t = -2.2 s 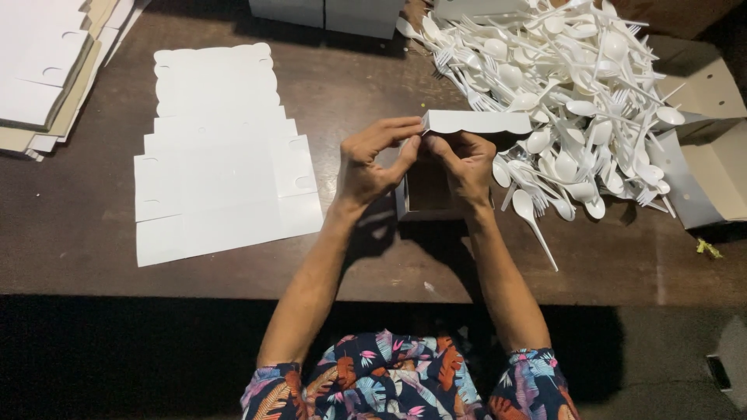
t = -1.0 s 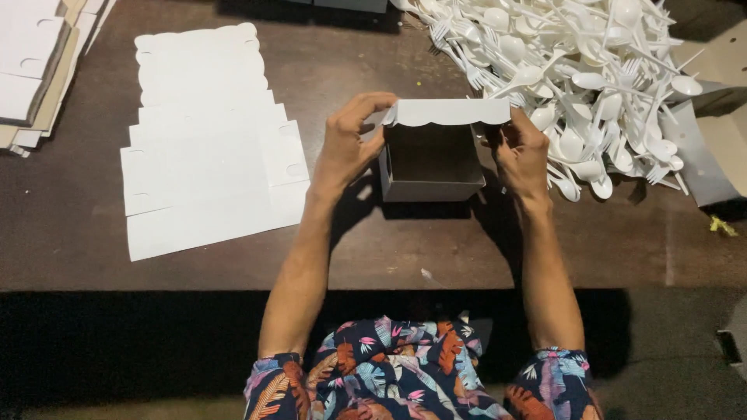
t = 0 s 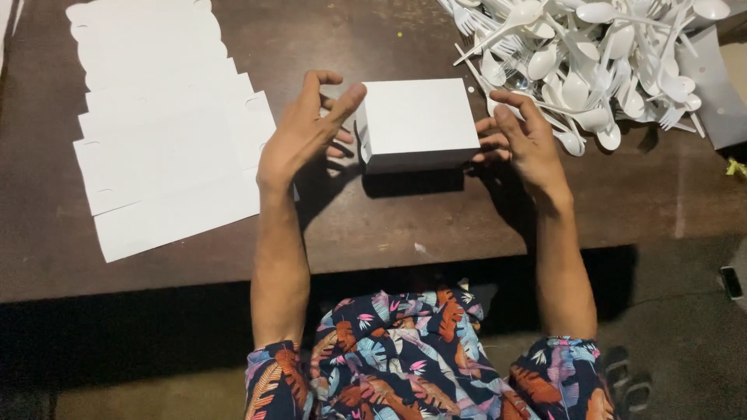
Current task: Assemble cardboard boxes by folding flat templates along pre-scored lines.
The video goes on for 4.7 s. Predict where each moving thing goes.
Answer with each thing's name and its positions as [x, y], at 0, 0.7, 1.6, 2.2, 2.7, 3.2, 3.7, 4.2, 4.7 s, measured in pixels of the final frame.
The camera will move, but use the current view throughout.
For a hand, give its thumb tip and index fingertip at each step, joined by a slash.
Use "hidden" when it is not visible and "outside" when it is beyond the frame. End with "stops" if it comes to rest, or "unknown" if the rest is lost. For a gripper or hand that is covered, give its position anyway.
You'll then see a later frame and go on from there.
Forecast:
white cardboard box with scalloped lid: [418, 124] [416, 128] [415, 120] [413, 120] [412, 117] [409, 109] [401, 129] [408, 136] [436, 136]
left hand: [362, 83]/[339, 83] [395, 152]/[352, 94] [438, 170]/[463, 115] [432, 176]/[464, 115] [326, 69]/[347, 29] [332, 61]/[373, 43] [315, 46]/[365, 75] [343, 56]/[336, 85] [412, 215]/[397, 82]
right hand: [496, 108]/[491, 98] [466, 144]/[469, 122] [468, 159]/[493, 135] [467, 134]/[470, 117] [499, 89]/[485, 57] [476, 76]/[453, 46] [431, 67]/[405, 78] [454, 66]/[454, 82] [487, 40]/[470, 56]

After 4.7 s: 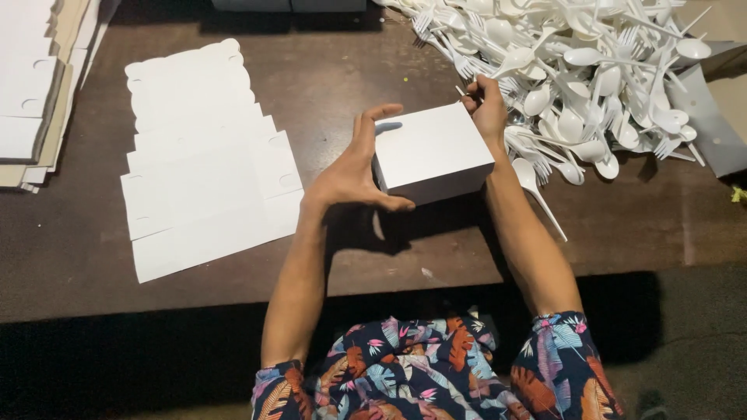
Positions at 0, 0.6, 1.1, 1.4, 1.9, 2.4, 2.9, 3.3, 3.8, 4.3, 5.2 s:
white cardboard box with scalloped lid: [433, 152] [334, 82] [174, 35] [168, 35] [173, 22] [186, 17] stops
white and tan flat box template: [205, 161] [205, 161] [205, 161] [205, 161] [205, 161] [205, 161] [205, 161] [224, 144] [216, 143] [195, 123] [409, 101]
white flat box template with small hole: hidden hidden hidden hidden hidden hidden hidden hidden hidden [222, 208] [246, 100]
left hand: [413, 221]/[399, 108] [334, 138]/[265, 32] [178, 84]/[127, 57] [152, 78]/[113, 49] [159, 69]/[112, 35] [182, 92]/[134, 71] [210, 198]/[138, 189] [206, 181]/[144, 182] [155, 156]/[135, 180] [47, 116]/[139, 112] [267, 147]/[231, 120]
right hand: [480, 75]/[466, 88] [386, 83]/[388, 82] [211, 36]/[235, 39] [202, 38]/[217, 48] [205, 67]/[216, 40] [221, 97]/[222, 66] [254, 186]/[263, 134] [263, 172]/[266, 122] [263, 167]/[262, 126] [290, 178]/[231, 140] [471, 143]/[449, 144]

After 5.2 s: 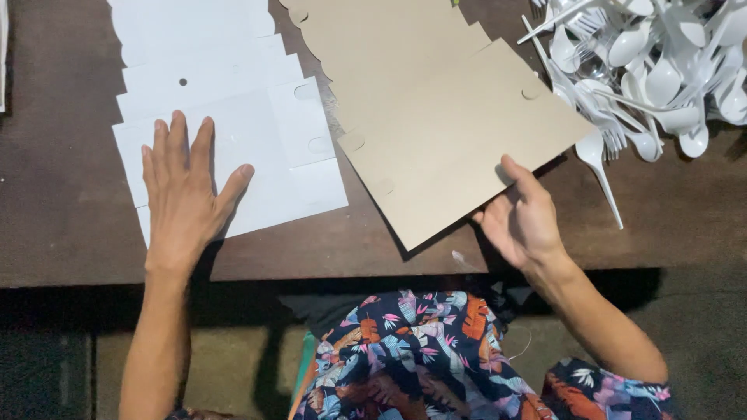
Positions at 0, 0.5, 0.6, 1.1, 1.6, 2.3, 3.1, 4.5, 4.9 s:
white and tan flat box template: [432, 105] [482, 177] [478, 188] [486, 156] [458, 153] [444, 158] [438, 164] [449, 132] [444, 137]
left hand: [252, 166]/[208, 123] [240, 163]/[202, 108] [291, 149]/[265, 95] [430, 190]/[410, 120] [414, 250]/[417, 189] [438, 219]/[426, 127] [406, 225]/[392, 206] [445, 218]/[447, 159] [403, 263]/[404, 200]
right hand: [505, 158]/[477, 150] [456, 261]/[431, 219] [430, 194]/[421, 147] [420, 156]/[439, 106] [420, 153]/[439, 102] [427, 156]/[440, 107] [464, 230]/[454, 197] [485, 243]/[487, 182] [487, 250]/[488, 186]

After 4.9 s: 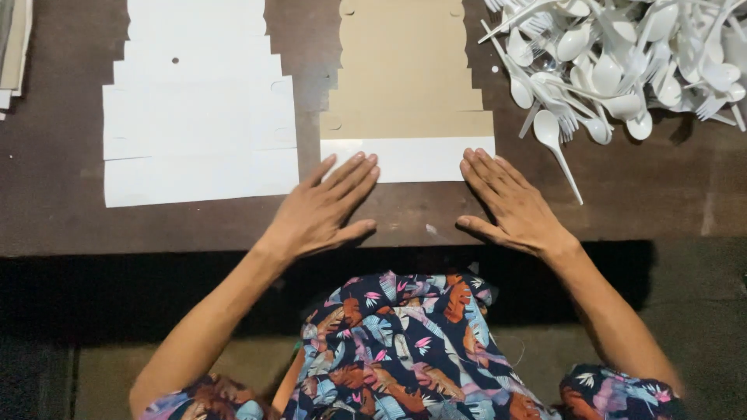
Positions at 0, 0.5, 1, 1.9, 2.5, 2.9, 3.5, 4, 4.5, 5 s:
white and tan flat box template: [405, 84] [400, 79] [396, 84] [409, 78] [392, 88] [396, 111] [389, 104] stops
left hand: [378, 229]/[380, 172] [361, 233]/[357, 171] [345, 200]/[347, 157] [333, 69]/[300, 1] [365, 108]/[371, 70] [378, 154]/[372, 99] [396, 143]/[396, 94] [397, 163]/[388, 92] [345, 167]/[337, 96] [346, 138]/[327, 76]
right hand: [457, 222]/[457, 163] [361, 247]/[352, 179] [463, 196]/[465, 153] [503, 54]/[528, 20] [438, 90]/[436, 62] [371, 209]/[369, 137] [442, 174]/[446, 133] [390, 161]/[398, 105] [359, 153]/[351, 111] [463, 147]/[459, 106]

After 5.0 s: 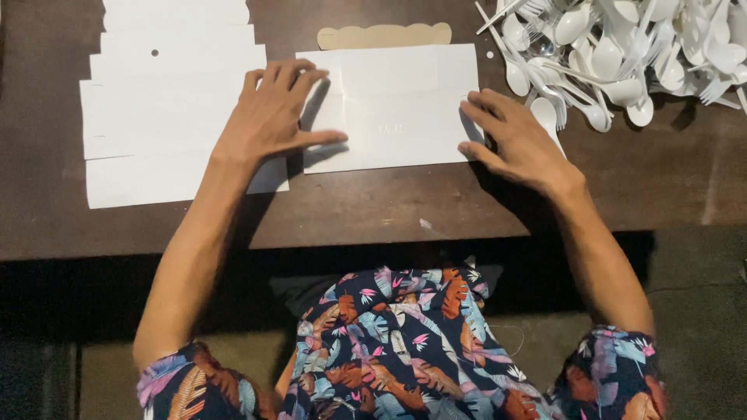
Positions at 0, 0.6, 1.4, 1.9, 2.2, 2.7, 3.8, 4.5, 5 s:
white and tan flat box template: [388, 103] [394, 104] [397, 130] [407, 118] [400, 106] [402, 162] [408, 154] stops
left hand: [343, 140]/[323, 75] [337, 120]/[308, 49] [317, 201]/[317, 169] [357, 230]/[353, 151] [357, 214]/[350, 140] [292, 169]/[292, 165] [387, 150]/[370, 91] [384, 193]/[364, 95] [359, 153]/[337, 140]
right hand: [465, 147]/[461, 105] [435, 74]/[444, 45] [425, 41]/[434, 23] outside [484, 14]/outside [462, 226]/[443, 204] [435, 137]/[453, 86] stops

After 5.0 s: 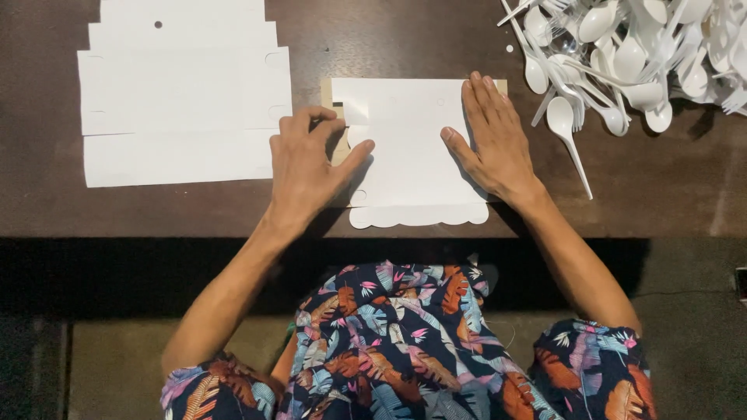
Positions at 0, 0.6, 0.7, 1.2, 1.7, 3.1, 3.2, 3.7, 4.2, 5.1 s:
white and tan flat box template: [414, 148] [415, 141] [416, 136] [423, 118] [419, 117] [404, 139] [402, 141] [404, 141] [407, 141] [414, 149]
left hand: [368, 146]/[345, 131] [399, 158]/[349, 68] [395, 148]/[356, 62] [400, 96]/[384, 39] [404, 90]/[379, 33] [422, 109]/[421, 59] [444, 105]/[447, 57] [394, 139]/[373, 45] [374, 153]/[359, 49] [379, 26]/[353, 5]
right hand: [447, 132]/[466, 83] [449, 132]/[459, 79] [448, 127]/[457, 82] [438, 55]/[472, 30] [435, 47]/[464, 21] [438, 93]/[458, 47] [440, 95]/[457, 50] [435, 92]/[444, 45] [453, 113]/[466, 56] [460, 28]/[475, 5]

